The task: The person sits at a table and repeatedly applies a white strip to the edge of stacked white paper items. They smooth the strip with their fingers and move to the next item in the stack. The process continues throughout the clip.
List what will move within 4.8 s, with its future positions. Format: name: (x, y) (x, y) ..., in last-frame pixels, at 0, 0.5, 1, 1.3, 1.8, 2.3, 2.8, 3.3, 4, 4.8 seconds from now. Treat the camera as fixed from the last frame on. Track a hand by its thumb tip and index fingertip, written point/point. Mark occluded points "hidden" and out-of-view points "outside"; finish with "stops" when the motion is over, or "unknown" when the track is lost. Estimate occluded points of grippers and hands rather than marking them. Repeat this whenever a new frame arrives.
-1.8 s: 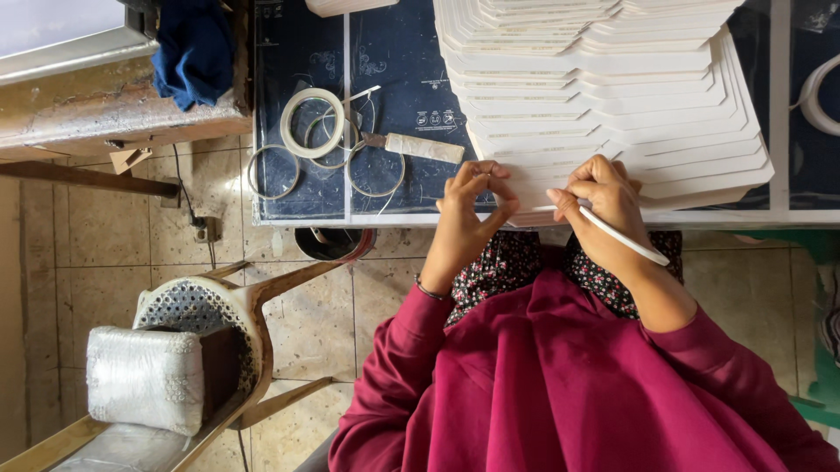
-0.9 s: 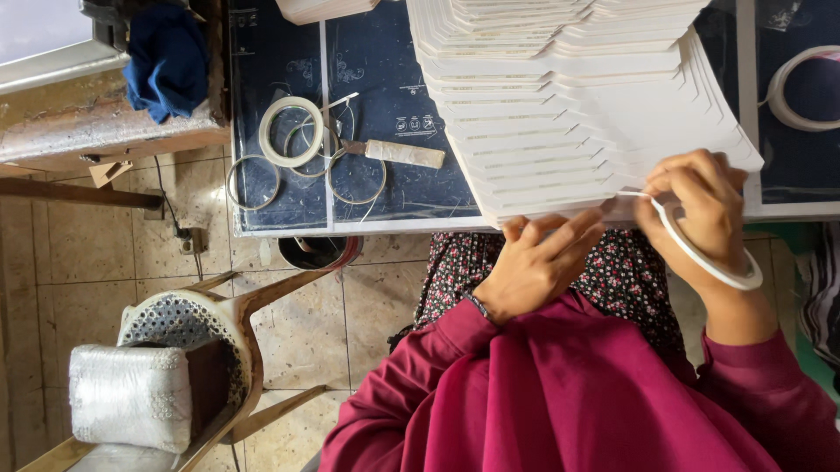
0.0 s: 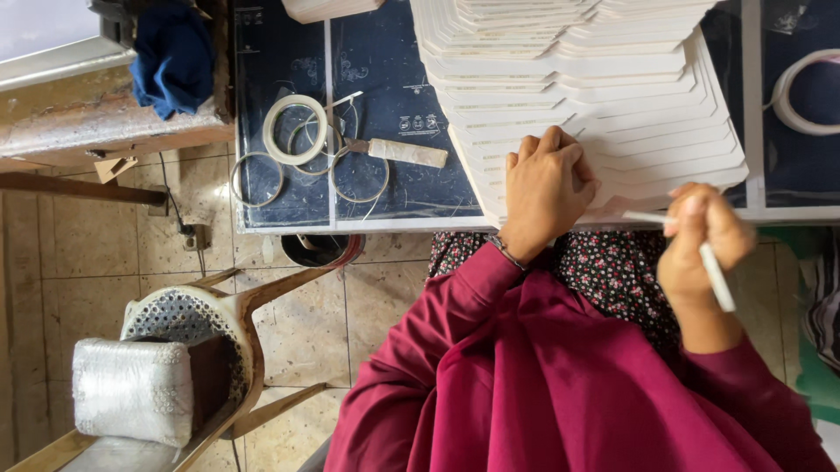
thin white tape roll: (713, 269) (607, 237) (693, 239) (693, 239) (702, 230) (700, 280) (605, 235) (698, 232) (679, 233) (685, 253)
left hand: (590, 185)/(581, 182) (493, 202)/(490, 199) (508, 217)/(509, 213) (587, 234)/(602, 205) (579, 201)/(585, 193) (595, 191)/(582, 187) (496, 204)/(491, 200) (505, 214)/(501, 213) (559, 248)/(554, 245) (571, 176)/(567, 174)
right hand: (701, 198)/(675, 223) (534, 193)/(546, 215) (609, 190)/(644, 208) (609, 200)/(639, 200) (619, 190)/(629, 187) (681, 222)/(665, 242) (534, 193)/(541, 211) (620, 188)/(644, 201) (635, 170)/(630, 191) (641, 177)/(637, 206)

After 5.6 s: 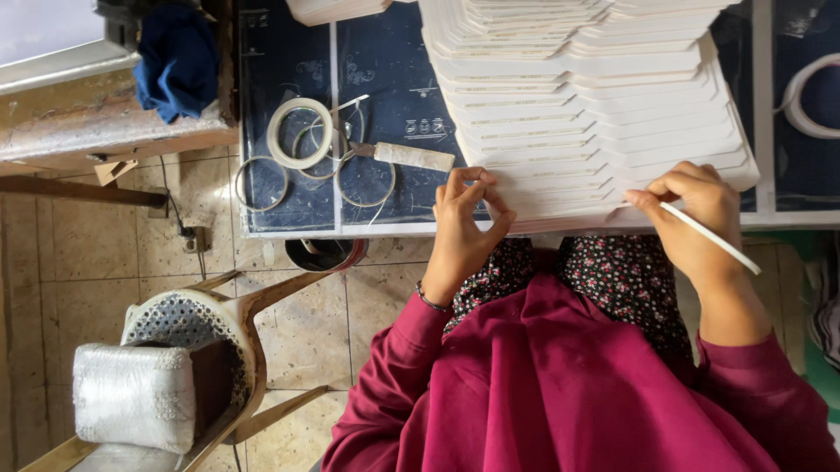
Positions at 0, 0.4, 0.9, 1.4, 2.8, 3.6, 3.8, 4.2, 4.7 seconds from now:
thin white tape roll: (709, 237) (692, 247) (698, 235) (700, 262) (694, 248) (716, 253) (700, 257) (682, 253) (615, 245)
left hand: (510, 216)/(502, 215) (580, 238)/(602, 208) (585, 230)/(577, 236) (602, 194)/(589, 187) (572, 228)/(586, 208) (595, 191)/(585, 184) (595, 190)/(581, 184) (543, 171)/(548, 158) (512, 220)/(502, 212)
right hand: (627, 193)/(652, 208) (611, 203)/(645, 209) (648, 185)/(639, 190) (660, 199)/(662, 226) (609, 202)/(651, 212) (653, 187)/(649, 170) (662, 187)/(663, 203) (597, 208)/(594, 229) (544, 201)/(560, 216)

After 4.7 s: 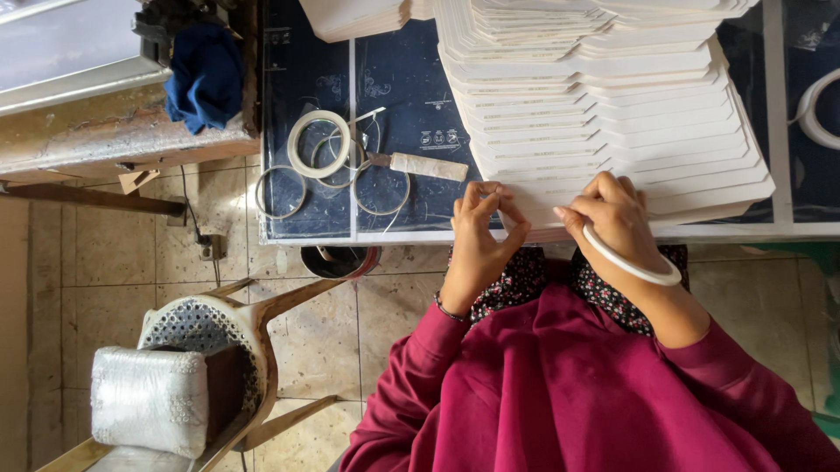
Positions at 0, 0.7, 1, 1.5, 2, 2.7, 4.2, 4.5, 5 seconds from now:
thin white tape roll: (631, 254) (709, 258) (723, 260) (733, 261) (735, 263) (655, 251) (702, 269) (705, 255) (618, 252)
left hand: (527, 229)/(518, 221) (602, 248)/(619, 219) (590, 266)/(606, 241) (605, 197)/(604, 195) (605, 188)/(599, 183) (527, 229)/(519, 223) (612, 202)/(598, 195) (578, 180)/(581, 173) (524, 230)/(513, 226)
right hand: (559, 210)/(576, 226) (632, 215)/(664, 220) (676, 198)/(672, 217) (667, 196)/(653, 190) (679, 191)/(671, 223) (582, 214)/(598, 226) (657, 204)/(670, 222) (629, 200)/(625, 227) (547, 211)/(562, 230)

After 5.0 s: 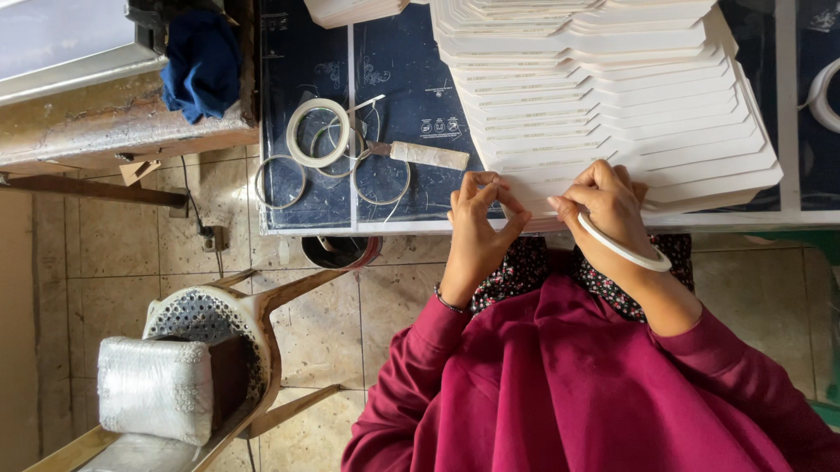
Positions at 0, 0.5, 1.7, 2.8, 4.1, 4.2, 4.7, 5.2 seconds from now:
thin white tape roll: (623, 241) (714, 244) (719, 271) (717, 242) (727, 284) (733, 261) (630, 243) (707, 245)
left hand: (528, 219)/(516, 214) (540, 219)/(549, 217) (616, 187)/(603, 183) (528, 218)/(523, 218) (612, 195)/(602, 192) (605, 185)/(599, 180) (526, 218)/(515, 212) (532, 216)/(530, 220)
right hand: (552, 199)/(566, 219) (626, 202)/(666, 210) (690, 209)/(682, 232) (627, 196)/(663, 209) (710, 224)/(688, 243) (680, 183)/(674, 222) (556, 199)/(570, 222) (623, 196)/(657, 215)

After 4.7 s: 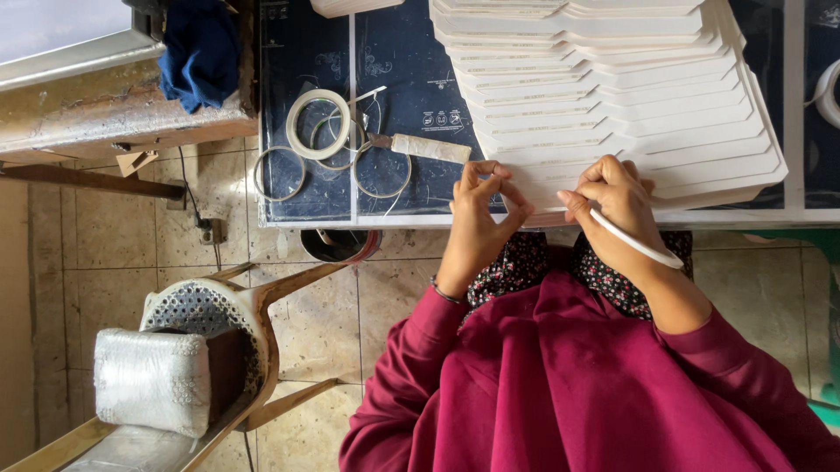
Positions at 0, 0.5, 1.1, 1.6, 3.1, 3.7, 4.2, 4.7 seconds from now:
thin white tape roll: (635, 239) (712, 242) (713, 236) (717, 256) (704, 246) (714, 235) (712, 260) (636, 236)
left hand: (530, 212)/(519, 206) (536, 211)/(534, 215) (591, 251)/(584, 249) (619, 190)/(604, 182) (561, 225)/(564, 213) (600, 249)/(590, 250) (623, 188)/(610, 183) (512, 196)/(511, 194)
right hand: (561, 194)/(574, 217) (628, 191)/(662, 210) (673, 169)/(667, 192) (672, 187)/(675, 200) (623, 197)/(660, 209) (671, 175)/(660, 192) (674, 197)/(675, 222) (559, 197)/(567, 219)

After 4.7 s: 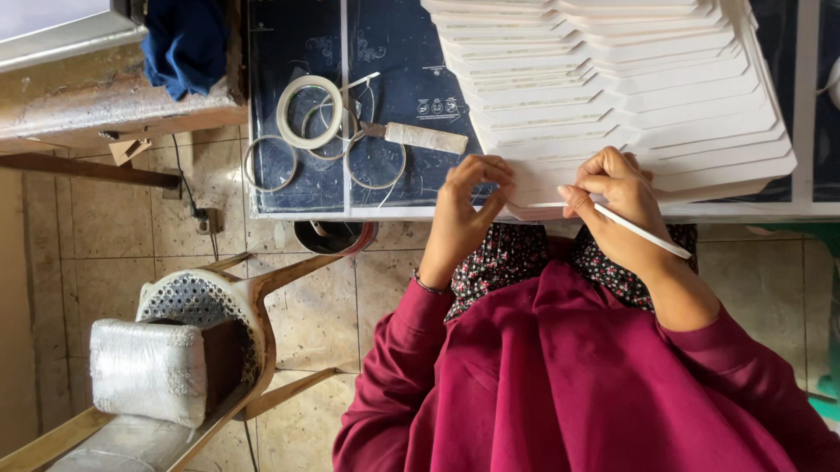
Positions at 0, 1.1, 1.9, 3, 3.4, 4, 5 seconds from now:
thin white tape roll: (640, 229) (745, 241) (720, 250) (731, 230) (719, 238) (744, 230) (633, 231)
left hand: (512, 188)/(510, 186) (612, 240)/(629, 219) (618, 178)/(610, 173) (527, 202)/(520, 200) (596, 217)/(612, 195) (606, 185)/(612, 179) (521, 198)/(515, 190)
right hand: (561, 189)/(569, 212) (664, 192)/(686, 193) (679, 183)/(688, 198) (646, 180)/(674, 199) (630, 187)/(670, 200) (644, 186)/(661, 174) (556, 185)/(565, 209)

